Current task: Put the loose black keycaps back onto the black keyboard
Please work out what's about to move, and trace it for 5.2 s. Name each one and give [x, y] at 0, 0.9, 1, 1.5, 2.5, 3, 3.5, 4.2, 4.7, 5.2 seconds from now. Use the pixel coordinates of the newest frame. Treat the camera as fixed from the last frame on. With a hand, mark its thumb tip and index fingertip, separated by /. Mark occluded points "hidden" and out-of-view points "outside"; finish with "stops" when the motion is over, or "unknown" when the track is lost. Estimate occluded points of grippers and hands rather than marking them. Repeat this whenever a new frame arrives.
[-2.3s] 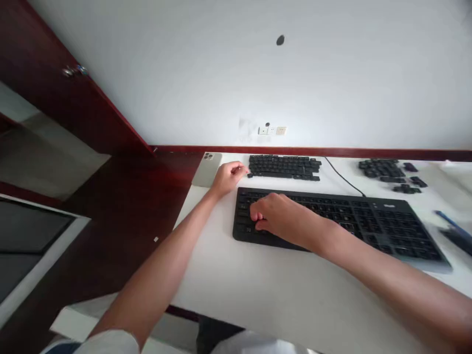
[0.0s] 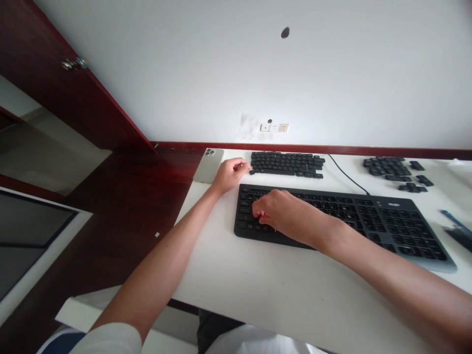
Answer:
left hand: [250, 166]/[251, 171] [249, 166]/[251, 171] [249, 166]/[251, 172] [250, 166]/[250, 172] [250, 166]/[250, 172] [264, 170]/[264, 171] [275, 182]/[273, 178] [264, 161]/[258, 166] [236, 144]/[229, 165] [238, 150]/[230, 166]
right hand: [265, 215]/[263, 223] [270, 215]/[264, 224] [268, 213]/[263, 224] [259, 224]/[261, 224] [265, 210]/[262, 214] [279, 182]/[281, 186] [278, 179]/[279, 183] [278, 179]/[278, 183] [262, 221]/[260, 221] [263, 218]/[263, 226]

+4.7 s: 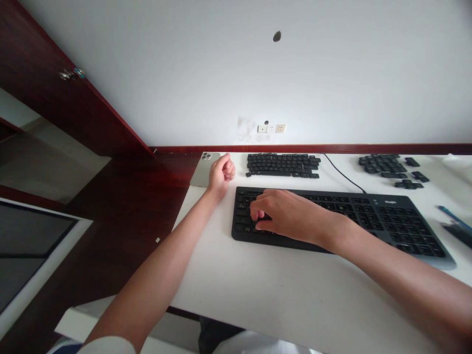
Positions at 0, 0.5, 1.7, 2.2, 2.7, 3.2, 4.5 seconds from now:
left hand: [230, 148]/[224, 168] [232, 153]/[225, 169] [234, 156]/[228, 170] [235, 156]/[229, 169] [235, 158]/[229, 169] [236, 157]/[229, 169] [221, 151]/[221, 166]
right hand: [259, 224]/[257, 224] [260, 221]/[260, 229] [261, 216]/[256, 224] [258, 218]/[255, 219] [259, 219]/[256, 219] [257, 201]/[256, 201] [243, 169]/[235, 167]

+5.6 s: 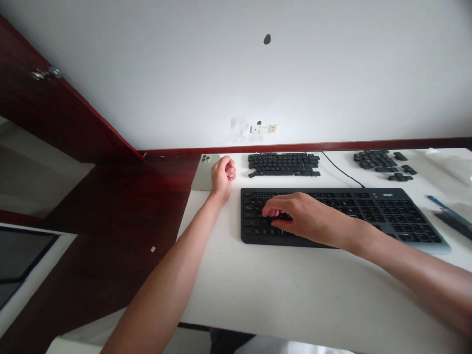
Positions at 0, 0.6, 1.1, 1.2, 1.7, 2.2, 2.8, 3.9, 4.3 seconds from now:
black keycap: [251, 175] [251, 175] [251, 175] [251, 175] [251, 175] [251, 175] [251, 175] [254, 194] [256, 235]
right hand: [275, 222]/[264, 220] [276, 226]/[269, 224] [279, 222]/[273, 229] [282, 222]/[275, 230] [285, 221]/[275, 231] [280, 221]/[272, 226] [275, 223]/[270, 232] [259, 196]/[252, 194] [260, 236]/[255, 236]

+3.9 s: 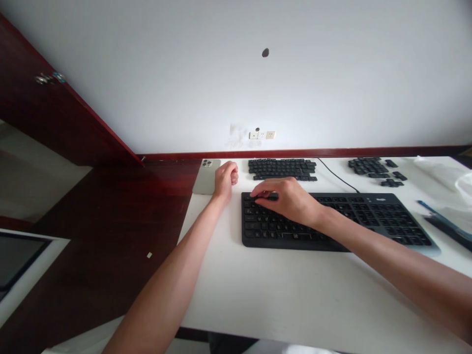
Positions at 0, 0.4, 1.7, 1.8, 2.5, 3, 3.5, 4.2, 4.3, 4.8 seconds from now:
black keycap: [254, 198] [257, 238] [254, 240] [253, 240] [249, 240] stops
black keycap: [256, 178] [256, 178] [256, 178] [256, 178] [256, 178] [254, 178] [249, 186] [267, 236] stops
right hand: [260, 199]/[253, 198] [262, 239]/[256, 239] [267, 246]/[262, 247] [265, 247]/[263, 252] [269, 192]/[260, 191] [258, 179]/[253, 180] [253, 189]/[248, 188] [273, 239]/[266, 236] stops

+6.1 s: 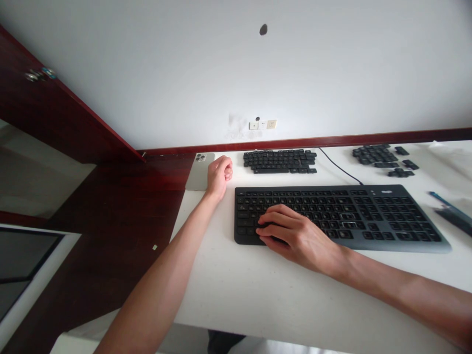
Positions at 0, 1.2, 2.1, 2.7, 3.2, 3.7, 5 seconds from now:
black keycap: [257, 171] [257, 171] [257, 171] [257, 171] [257, 171] [257, 171] [261, 211]
right hand: [265, 238]/[256, 238] [266, 238]/[260, 237] [267, 237]/[258, 238] [266, 238]/[259, 239] [265, 236]/[259, 240] [267, 228]/[258, 228] [266, 215]/[260, 214]

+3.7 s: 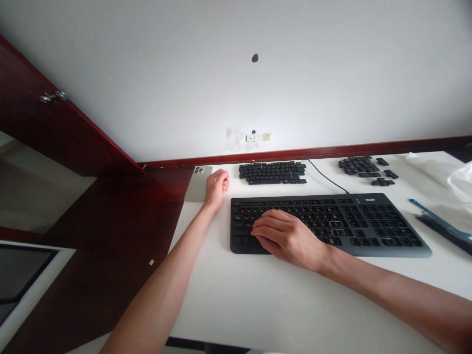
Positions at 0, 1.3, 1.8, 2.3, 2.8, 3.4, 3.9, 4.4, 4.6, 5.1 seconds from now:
black keycap: [251, 182] [254, 221] [260, 243] [260, 242] [260, 242] [260, 242] [262, 242] [263, 234] [265, 235] [261, 242]
right hand: [260, 236]/[252, 236] [259, 223]/[253, 222] [267, 246]/[262, 247] [267, 245]/[261, 246] [268, 246]/[260, 245] [265, 248]/[258, 239] [270, 245]/[263, 244] [269, 236]/[264, 237] [271, 234]/[267, 237] [266, 244]/[262, 246]

